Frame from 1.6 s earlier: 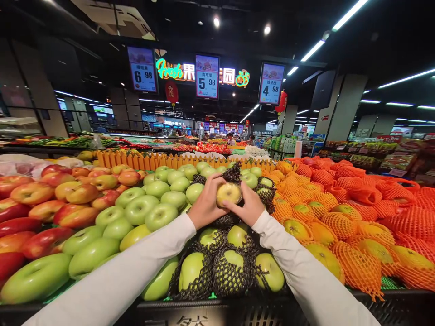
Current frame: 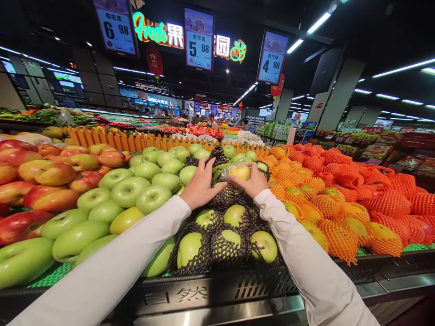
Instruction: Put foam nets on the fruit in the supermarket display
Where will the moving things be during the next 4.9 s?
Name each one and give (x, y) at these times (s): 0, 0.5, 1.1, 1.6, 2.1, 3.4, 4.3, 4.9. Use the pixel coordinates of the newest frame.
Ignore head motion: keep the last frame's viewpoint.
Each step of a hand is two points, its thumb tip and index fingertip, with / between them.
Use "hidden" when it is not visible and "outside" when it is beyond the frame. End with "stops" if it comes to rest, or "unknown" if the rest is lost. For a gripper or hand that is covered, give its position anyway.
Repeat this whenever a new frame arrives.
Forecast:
yellow-green apple in clear wrap: (240, 173) (240, 175) (241, 179) (241, 179) (241, 179) (240, 179) (247, 165) (243, 167)
black foam net: (219, 157) (237, 144) (241, 160) (239, 165) (241, 170) (239, 174) (246, 163) (242, 165)
left hand: (226, 182)/(216, 158) (233, 152)/(230, 148) (240, 168)/(235, 153) (236, 165)/(232, 158) (227, 168)/(232, 168) (227, 178)/(228, 177) (245, 170)/(235, 166) (243, 168)/(233, 166)
right hand: (230, 177)/(244, 167) (239, 164)/(246, 162) (252, 155)/(243, 162) (249, 160)/(246, 156) (250, 167)/(251, 164) (240, 186)/(233, 162) (238, 170)/(253, 153) (238, 172)/(247, 155)

